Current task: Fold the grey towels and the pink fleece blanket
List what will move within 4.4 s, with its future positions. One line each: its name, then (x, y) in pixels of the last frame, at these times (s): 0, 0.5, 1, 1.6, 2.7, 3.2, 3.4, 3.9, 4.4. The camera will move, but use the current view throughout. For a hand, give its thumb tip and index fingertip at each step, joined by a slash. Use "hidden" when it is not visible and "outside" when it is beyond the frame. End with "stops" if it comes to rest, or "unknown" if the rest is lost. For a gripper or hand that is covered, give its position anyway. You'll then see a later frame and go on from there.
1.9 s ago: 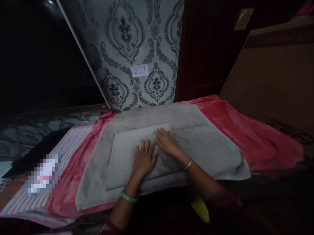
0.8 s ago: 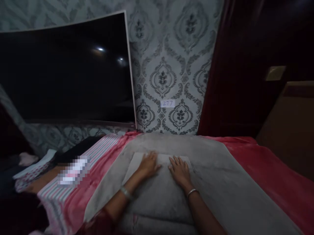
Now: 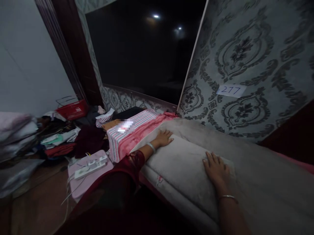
left hand: (174, 139)/(172, 133) (220, 211)/(212, 182) (164, 158)/(165, 149) (214, 172)/(216, 162) (223, 217)/(232, 200) (178, 175)/(179, 160) (158, 157)/(160, 150) (201, 155)/(203, 147) (181, 140)/(181, 134)
right hand: (205, 160)/(206, 153) (206, 161)/(207, 154) (205, 159)/(207, 154) (216, 172)/(215, 163) (232, 190)/(235, 179) (217, 188)/(216, 176) (212, 187)/(212, 177) (212, 155)/(214, 148) (209, 157)/(211, 150)

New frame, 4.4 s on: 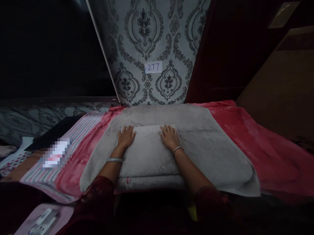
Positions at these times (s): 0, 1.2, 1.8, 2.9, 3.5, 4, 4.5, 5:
small folded grey towel: (149, 149) (148, 149) (146, 142) (146, 152) stops
left hand: (136, 132)/(134, 127) (127, 138)/(125, 137) (110, 143)/(112, 143) (141, 138)/(139, 130) (132, 140)/(131, 133) (142, 153)/(140, 142) (120, 149)/(117, 141) (121, 140)/(116, 133)
right hand: (161, 133)/(161, 127) (171, 134)/(174, 135) (183, 148)/(181, 143) (162, 137)/(160, 129) (162, 140)/(160, 131) (157, 157)/(156, 145) (174, 147)/(176, 135) (174, 138)/(176, 130)

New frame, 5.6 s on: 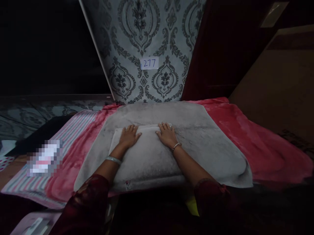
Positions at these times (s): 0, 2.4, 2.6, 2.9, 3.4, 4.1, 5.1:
small folded grey towel: (144, 151) (145, 150) (142, 144) (144, 152) (149, 157) stops
right hand: (157, 131)/(158, 125) (168, 123)/(169, 126) (173, 115)/(174, 118) (173, 101)/(173, 103) (166, 120)/(165, 115) (160, 131)/(159, 124) (157, 124)/(159, 118)

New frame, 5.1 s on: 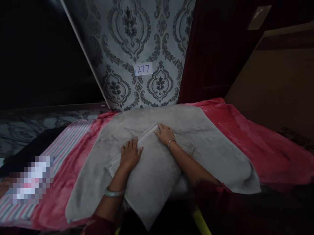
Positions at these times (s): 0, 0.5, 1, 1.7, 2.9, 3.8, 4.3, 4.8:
small folded grey towel: (150, 171) (144, 166) (146, 159) (155, 161) (149, 147) (160, 163) (156, 159) (246, 163)
left hand: (141, 148)/(137, 139) (118, 157)/(113, 154) (113, 152)/(113, 149) (110, 197)/(116, 186) (113, 151)/(109, 136) (126, 156)/(125, 151) unknown
right hand: (156, 131)/(158, 124) (156, 126)/(161, 122) (166, 109)/(169, 114) (200, 166)/(196, 160) (192, 136)/(189, 126) (187, 165)/(185, 162) (185, 169)/(191, 149) unknown

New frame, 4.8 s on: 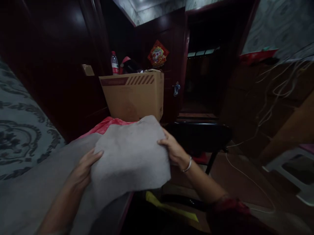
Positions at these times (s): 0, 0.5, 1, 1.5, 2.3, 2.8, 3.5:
small folded grey towel: (130, 157) (196, 132) (195, 135) (191, 134) (191, 134) (191, 134) hidden
left hand: (105, 152)/(104, 149) (178, 120)/(176, 117) (178, 122)/(177, 117) (189, 132)/(189, 117) (172, 141)/(179, 131) (96, 215)/(93, 196) outside
right hand: (158, 143)/(154, 128) (217, 118)/(217, 109) (220, 120)/(218, 117) (201, 130)/(199, 115) (203, 130)/(201, 117) unknown

